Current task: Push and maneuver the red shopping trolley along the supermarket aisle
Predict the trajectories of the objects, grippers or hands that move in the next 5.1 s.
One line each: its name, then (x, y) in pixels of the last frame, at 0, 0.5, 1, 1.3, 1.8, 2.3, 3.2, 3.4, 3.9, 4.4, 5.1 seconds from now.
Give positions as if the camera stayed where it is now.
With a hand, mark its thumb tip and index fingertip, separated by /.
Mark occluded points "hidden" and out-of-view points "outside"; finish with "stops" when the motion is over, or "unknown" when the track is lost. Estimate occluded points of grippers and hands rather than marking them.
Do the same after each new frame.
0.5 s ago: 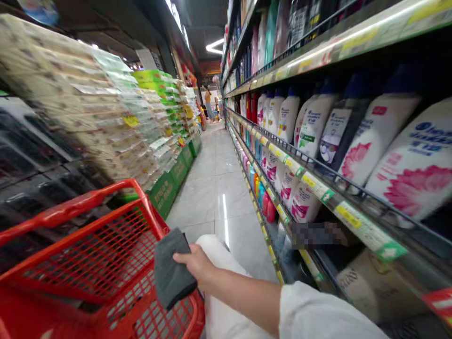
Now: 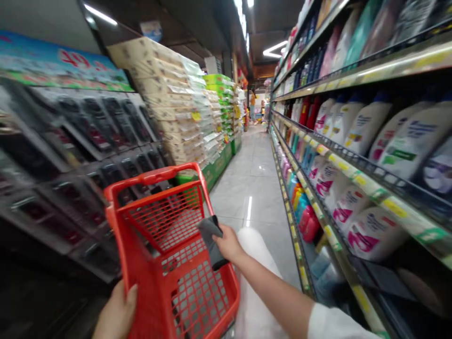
red shopping trolley: (177, 256) (176, 272) (174, 253) (178, 252) (180, 258) (183, 262) (188, 261) (187, 260) (180, 264) stops
dark grey cleaning cloth: (213, 241) (214, 257) (198, 174) (199, 195) (190, 193) (170, 206) (172, 204) (148, 211) (192, 198) (190, 197) (177, 206)
left hand: (129, 288)/(132, 285) (117, 275)/(107, 271) (121, 238)/(114, 244) (117, 247)/(114, 246) (117, 253)/(117, 250) (127, 251)/(123, 248) (130, 249)/(125, 241) (130, 248)/(124, 242) (127, 249)/(121, 243) (122, 255)/(116, 245) (123, 258)/(114, 248)
right hand: (211, 238)/(205, 227) (211, 249)/(210, 241) (206, 181)/(196, 168) (208, 203)/(198, 193) (184, 198)/(176, 191) (165, 211)/(154, 206) (167, 208)/(159, 201) (141, 218)/(133, 211) (186, 198)/(182, 192) (190, 198)/(186, 191) (175, 209)/(167, 201)

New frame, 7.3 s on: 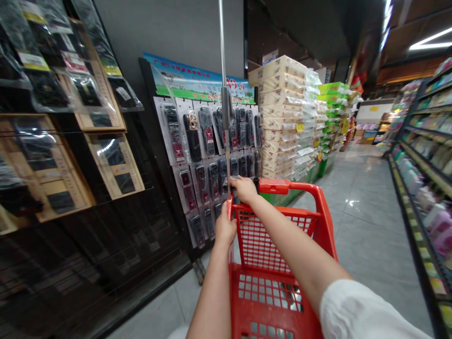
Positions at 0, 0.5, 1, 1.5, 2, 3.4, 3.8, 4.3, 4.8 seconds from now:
red shopping trolley: (275, 268) (275, 273) (273, 273) (275, 270) (275, 272) (273, 275) stops
dark grey cleaning cloth: (244, 185) (239, 193) (277, 181) (255, 182) (238, 190) (248, 188) (263, 185) (258, 185) (276, 186)
right hand: (236, 187)/(227, 183) (242, 198)/(232, 190) (277, 182)/(268, 175) (246, 182)/(243, 180) (239, 194)/(226, 186) (243, 196)/(234, 193) (259, 192)/(252, 190) (248, 193)/(241, 189) (286, 195)/(268, 190)

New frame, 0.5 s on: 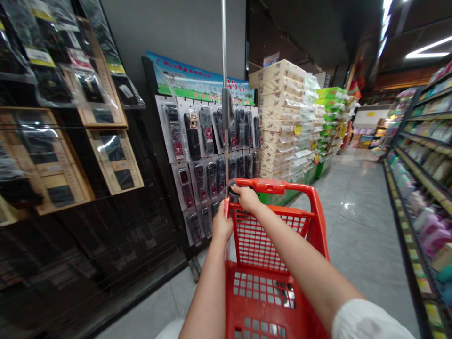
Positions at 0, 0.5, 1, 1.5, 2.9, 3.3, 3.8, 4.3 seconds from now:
dark grey cleaning cloth: (237, 191) (274, 181) (253, 181) (236, 189) (246, 187) (260, 184) (255, 184) (273, 185)
right hand: (240, 196)/(230, 189) (274, 181)/(266, 174) (244, 181)/(241, 179) (237, 193)/(225, 185) (241, 195)/(232, 192) (256, 191)/(250, 189) (246, 191)/(238, 188) (283, 195)/(265, 189)

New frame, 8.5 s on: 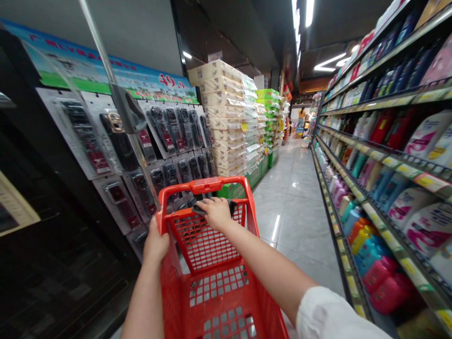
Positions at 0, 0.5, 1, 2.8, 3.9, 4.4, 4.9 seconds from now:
red shopping trolley: (215, 264) (215, 269) (216, 268) (218, 275) (219, 276) (217, 274) (214, 277)
dark grey cleaning cloth: (208, 207) (254, 191) (245, 188) (220, 210) (174, 200) (154, 193) (147, 189)
left hand: (169, 230)/(161, 212) (169, 231)/(165, 212) (168, 233)/(164, 213) (173, 233)/(163, 215) (171, 239)/(156, 220) (166, 246)/(156, 219) (166, 245)/(156, 218)
right hand: (206, 212)/(199, 203) (237, 199)/(237, 201) (237, 185)/(233, 185) (215, 213)/(208, 205) (174, 200)/(169, 193) (158, 198)/(146, 179) (156, 197)/(137, 179)

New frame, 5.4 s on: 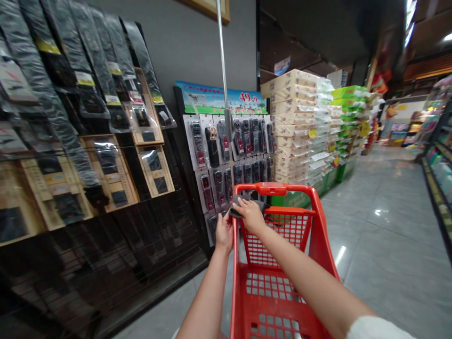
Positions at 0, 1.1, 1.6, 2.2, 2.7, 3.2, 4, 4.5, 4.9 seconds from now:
red shopping trolley: (278, 269) (285, 283) (285, 285) (279, 268) (283, 270) (284, 270) (282, 271) (281, 272) (282, 276)
dark grey cleaning cloth: (238, 208) (243, 279) (244, 286) (245, 224) (247, 237) (248, 263) (248, 269) (249, 282) (248, 276)
left hand: (224, 212)/(235, 207) (216, 209)/(238, 206) (223, 209)/(235, 205) (238, 215)/(240, 209) (241, 216)/(243, 211) stops
right hand: (241, 214)/(231, 206) (250, 274)/(231, 272) (250, 286)/(231, 285) (244, 227)/(243, 216) (243, 236)/(242, 224) (244, 252)/(240, 244) (246, 265)/(242, 260) (245, 275)/(242, 271) (241, 262)/(239, 259)

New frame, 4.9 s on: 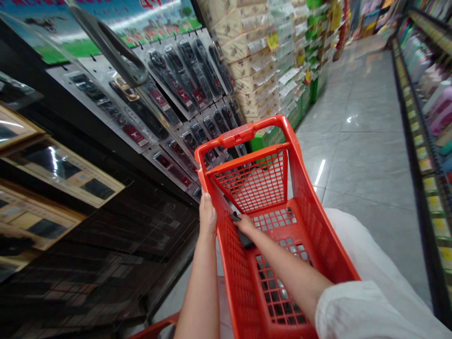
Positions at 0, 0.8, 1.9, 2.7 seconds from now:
dark grey cleaning cloth: (242, 230) (225, 205) (233, 222) (226, 211)
right hand: (232, 222)/(230, 221) (222, 211)/(220, 203) (228, 225)/(225, 219) (222, 220)/(220, 207)

